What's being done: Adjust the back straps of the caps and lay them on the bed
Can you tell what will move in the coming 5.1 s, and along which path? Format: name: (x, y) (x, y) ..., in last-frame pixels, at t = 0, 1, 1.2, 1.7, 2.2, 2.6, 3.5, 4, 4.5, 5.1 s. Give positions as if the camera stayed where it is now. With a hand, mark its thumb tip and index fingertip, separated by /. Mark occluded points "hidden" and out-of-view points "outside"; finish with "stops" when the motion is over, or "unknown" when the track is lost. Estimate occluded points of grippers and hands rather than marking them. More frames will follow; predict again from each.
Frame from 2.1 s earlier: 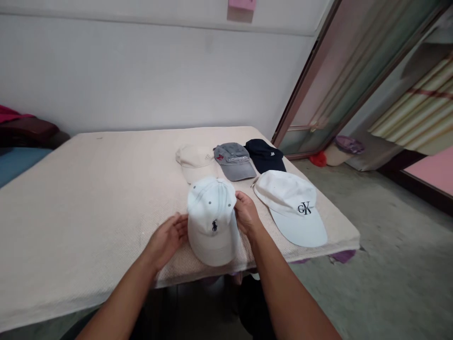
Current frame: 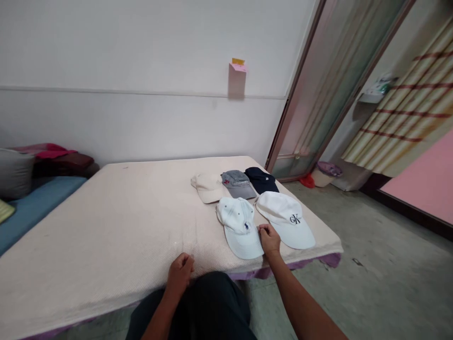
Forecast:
pale blue cap with polo logo: (239, 226) (239, 226) (239, 226) (239, 226) (239, 226) (223, 234) (208, 267) (215, 337) outside outside
left hand: (195, 253)/(193, 265) (185, 252)/(131, 212) (187, 251)/(133, 212) (198, 255)/(195, 269) (210, 281)/(208, 297) (190, 264)/(203, 269) (185, 290)/(190, 267) (217, 310)/(225, 305) (201, 335)/(208, 332) outside/(211, 333)
right hand: (262, 229)/(261, 228) (238, 219)/(253, 178) (233, 225)/(246, 183) (223, 249)/(220, 225) (261, 251)/(263, 253) (252, 262)/(249, 257) (237, 263)/(236, 259) (234, 324)/(219, 307) (217, 332)/(202, 328) (219, 307)/(212, 308)

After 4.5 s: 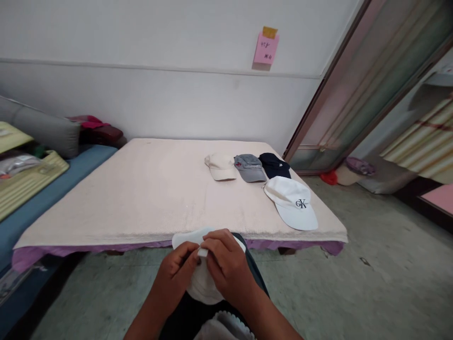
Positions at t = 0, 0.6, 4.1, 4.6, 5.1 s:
pale blue cap with polo logo: (204, 274) (194, 280) hidden (144, 196) (144, 196)
white cap with CK logo: (292, 201) (292, 201) (292, 201) (292, 201) (280, 197)
right hand: (212, 251)/(202, 246) (215, 237)/(211, 239) (227, 227)/(222, 227) (301, 228)/(305, 230) (291, 219)/(295, 224)

